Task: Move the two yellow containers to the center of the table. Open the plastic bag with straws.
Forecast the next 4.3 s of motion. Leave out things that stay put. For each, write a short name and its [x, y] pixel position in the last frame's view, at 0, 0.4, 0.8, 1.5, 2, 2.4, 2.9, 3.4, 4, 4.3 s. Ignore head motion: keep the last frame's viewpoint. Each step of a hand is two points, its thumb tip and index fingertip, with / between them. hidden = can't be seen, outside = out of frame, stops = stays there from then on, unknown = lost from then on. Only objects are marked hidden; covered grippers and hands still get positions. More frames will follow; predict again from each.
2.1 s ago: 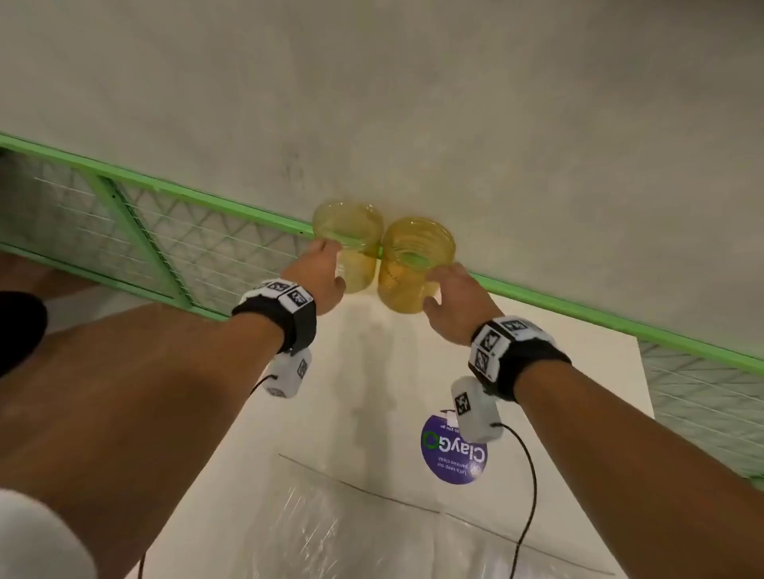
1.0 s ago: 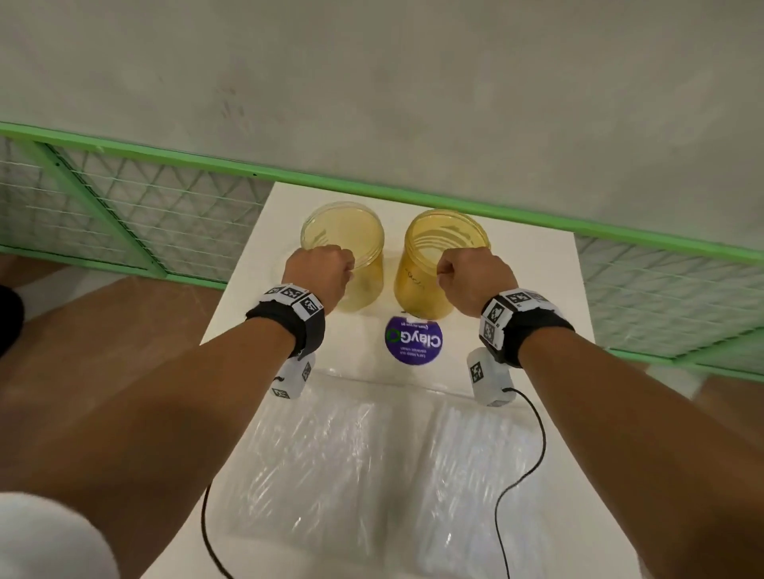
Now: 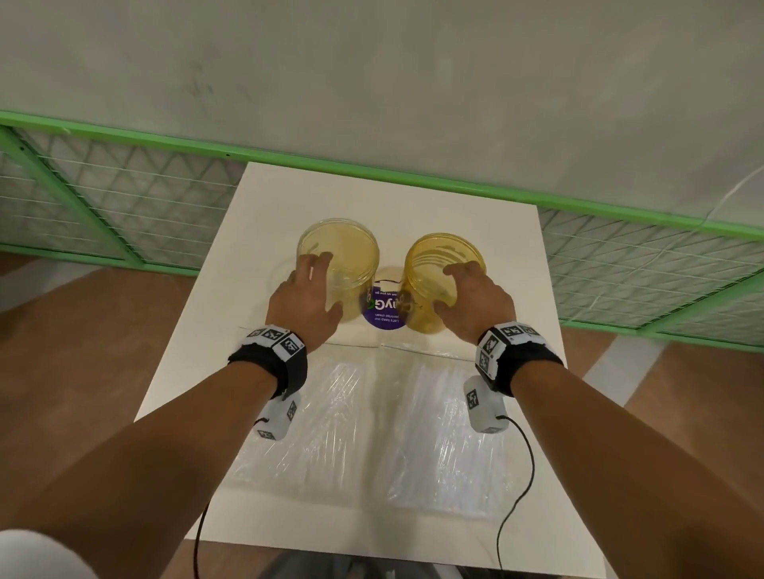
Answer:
clear zip bag of straws: [308, 418] [308, 418] [322, 404] [385, 365] [381, 370] [361, 358] [340, 360] [352, 383] [328, 370] [321, 410]
left hand: [338, 306]/[328, 261] [282, 355]/[231, 354] [298, 344]/[279, 332] [351, 316]/[315, 301] [371, 301]/[354, 327] [331, 303]/[323, 321] [294, 317]/[295, 330] [295, 325]/[282, 336] [279, 334]/[288, 327] [327, 355]/[327, 319]
right hand: [437, 300]/[446, 273] [387, 346]/[386, 343] [366, 344]/[363, 334] [399, 323]/[402, 333] [375, 331]/[386, 335] [342, 327]/[357, 337] [354, 332]/[356, 339] [424, 368]/[429, 365] [383, 364]/[404, 368] [354, 383]/[367, 357]

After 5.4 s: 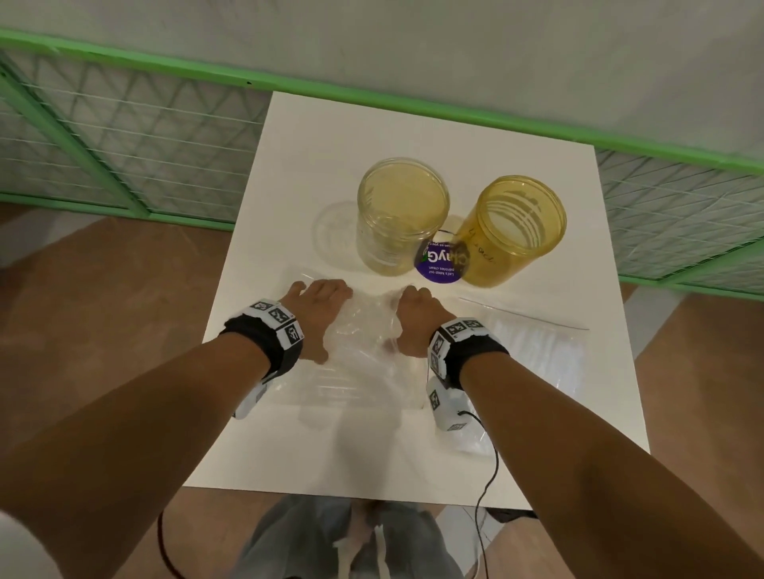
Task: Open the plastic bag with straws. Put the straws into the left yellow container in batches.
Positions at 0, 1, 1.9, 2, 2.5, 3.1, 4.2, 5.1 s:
clear zip bag of straws: [349, 349] [357, 351] [357, 351] [360, 352] [364, 352] [367, 355] [356, 351] [356, 351]
bundle of clear straws: hidden hidden [381, 326] [383, 326] [388, 322] [462, 295] [440, 227] [438, 187]
left hand: [323, 356]/[346, 288] [338, 365]/[348, 291] [335, 363]/[341, 292] [344, 364]/[348, 286] [355, 361]/[361, 284] [431, 325]/[415, 251] [432, 283]/[417, 266] [379, 236]/[408, 260]
right hand: [384, 343]/[400, 299] [401, 342]/[398, 303] [426, 337]/[421, 313] [425, 335]/[420, 311] [415, 334]/[421, 306] [518, 290]/[495, 276] [457, 175]/[495, 117] [416, 179]/[426, 181]

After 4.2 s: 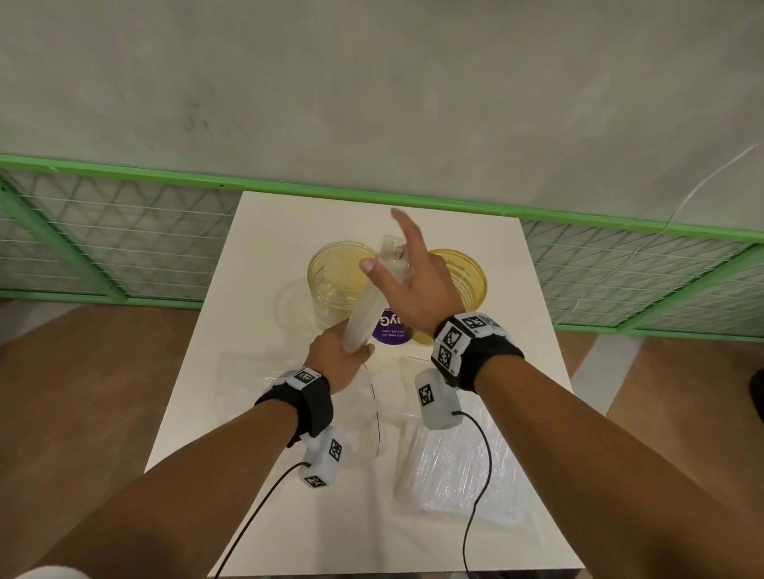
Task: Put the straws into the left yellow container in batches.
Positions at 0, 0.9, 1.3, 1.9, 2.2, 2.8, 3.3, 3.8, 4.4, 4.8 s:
bundle of clear straws: [374, 296] [364, 265] [349, 283] [377, 197] [344, 239] [330, 260] [332, 267] stops
left hand: [373, 345]/[362, 331] [323, 307]/[352, 326] [311, 319]/[326, 325] [322, 291]/[307, 275] [329, 290]/[309, 258] [331, 286]/[310, 257] [321, 293]/[294, 263] [299, 381]/[297, 353] [308, 382]/[304, 348] [311, 387]/[305, 349]
right hand: [368, 257]/[397, 212] [338, 261]/[348, 262] [311, 282]/[329, 283] [359, 201]/[371, 209] [331, 245]/[345, 245] [325, 286]/[344, 268] [350, 259]/[359, 266] [384, 426]/[380, 395] [338, 391]/[345, 358] [340, 392]/[351, 368]

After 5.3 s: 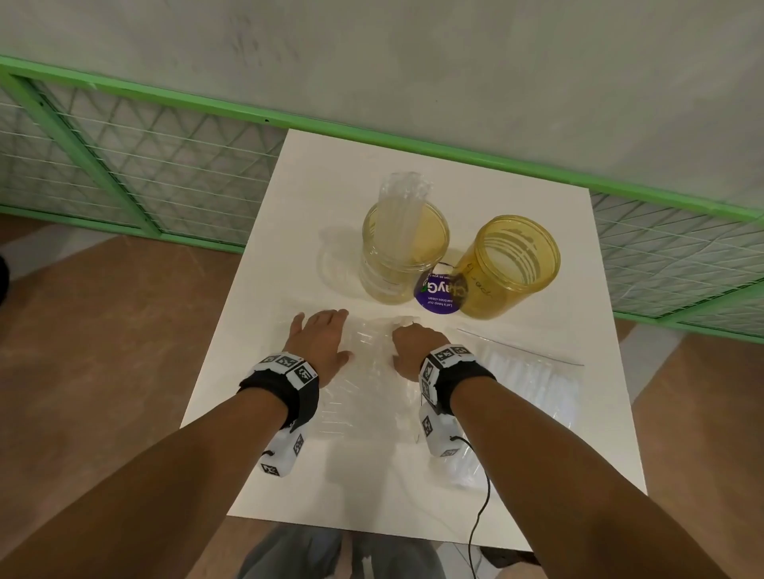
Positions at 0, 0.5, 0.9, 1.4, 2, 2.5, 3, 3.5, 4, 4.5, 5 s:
bundle of clear straws: [376, 340] [431, 331] [455, 322] [472, 285] [461, 253] [432, 230] [443, 236] [490, 157] [395, 188] [388, 199] [409, 209]
left hand: [352, 348]/[344, 307] [408, 346]/[408, 292] [419, 335]/[416, 320] [438, 311]/[426, 300] [456, 306]/[451, 280] [379, 278]/[405, 292] [379, 278]/[397, 284] [375, 238]/[375, 260] [383, 245]/[368, 209] stops
right hand: [393, 356]/[397, 337] [455, 343]/[448, 322] [432, 325]/[464, 312] [443, 229]/[455, 224] [415, 267]/[412, 274] [391, 227]/[390, 231] [391, 254]/[395, 251] [434, 177]/[435, 180] [374, 213]/[382, 225] [385, 230]/[397, 227] [399, 208]/[409, 215]

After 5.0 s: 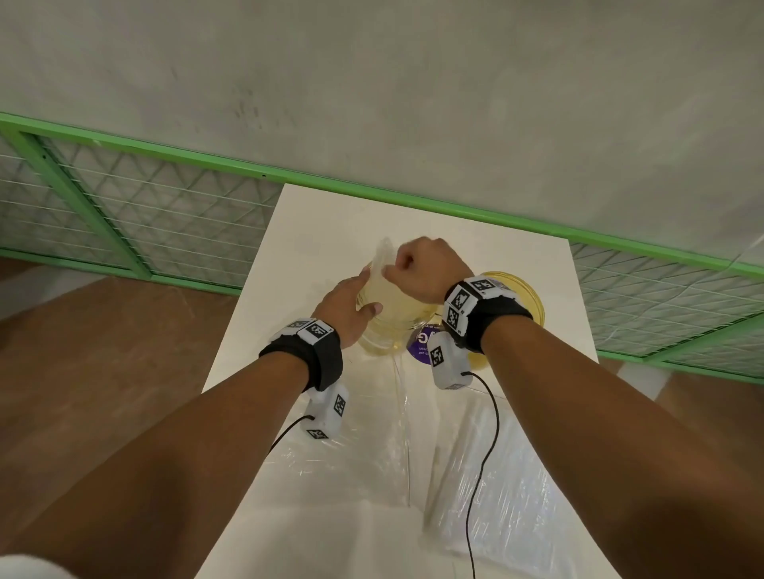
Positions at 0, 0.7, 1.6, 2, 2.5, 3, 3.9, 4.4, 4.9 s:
clear zip bag of straws: [340, 438] [340, 438] [335, 452] [333, 452] [342, 448] [355, 450] stops
bundle of clear straws: hidden hidden hidden hidden [385, 410] [428, 389] [392, 346] [428, 299] [412, 301]
left hand: [378, 302]/[366, 265] [375, 302]/[351, 269] [318, 419]/[319, 380] [322, 418]/[322, 381] [318, 413]/[313, 384] [427, 419]/[420, 376] [413, 383]/[394, 365] [376, 373]/[377, 382] [346, 332]/[360, 352]
right hand: [390, 270]/[400, 275] [396, 318]/[410, 327] [381, 431]/[385, 395] [384, 434]/[386, 408] [411, 428]/[411, 402] [459, 390]/[445, 374] [374, 361]/[382, 364] [417, 281]/[418, 300] [400, 280]/[398, 295]

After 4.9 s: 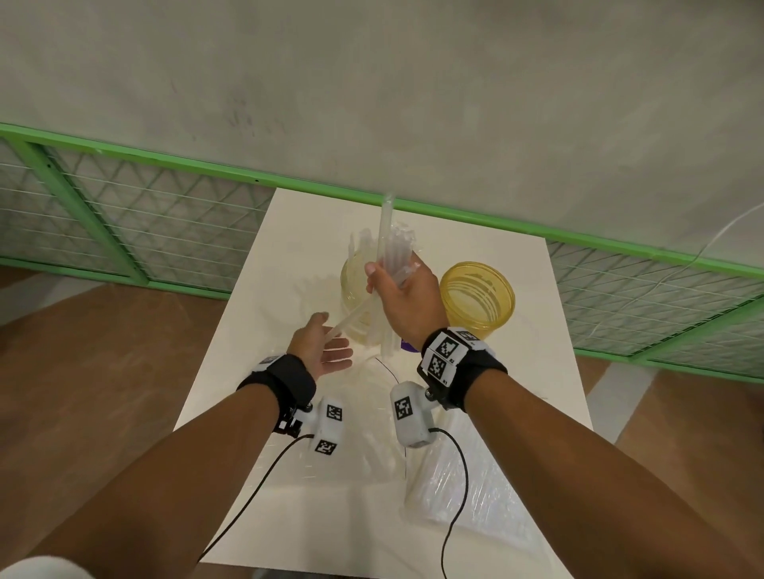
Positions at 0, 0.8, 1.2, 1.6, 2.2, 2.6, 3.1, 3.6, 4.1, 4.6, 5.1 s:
bundle of clear straws: [389, 284] [389, 299] [377, 311] [381, 310] [387, 303] [403, 276] [406, 244] [374, 262] [370, 262] [374, 273] hidden
left hand: [330, 316]/[343, 335] [345, 321]/[361, 329] [329, 333]/[335, 343] [348, 332]/[360, 335] [345, 330]/[356, 338] [357, 298]/[366, 312] [351, 301]/[358, 289] [346, 293]/[357, 286] [347, 291]/[358, 283] [338, 315]/[347, 284] [311, 387]/[321, 366]
right hand: [374, 261]/[375, 277] [354, 313]/[358, 313] [385, 265]/[401, 254] [385, 267]/[414, 257] [371, 287]/[379, 301] [389, 272]/[400, 291] [389, 247]/[403, 253] [354, 274]/[384, 278] [362, 278]/[387, 250] [382, 247]/[396, 241] [389, 388]/[382, 371]

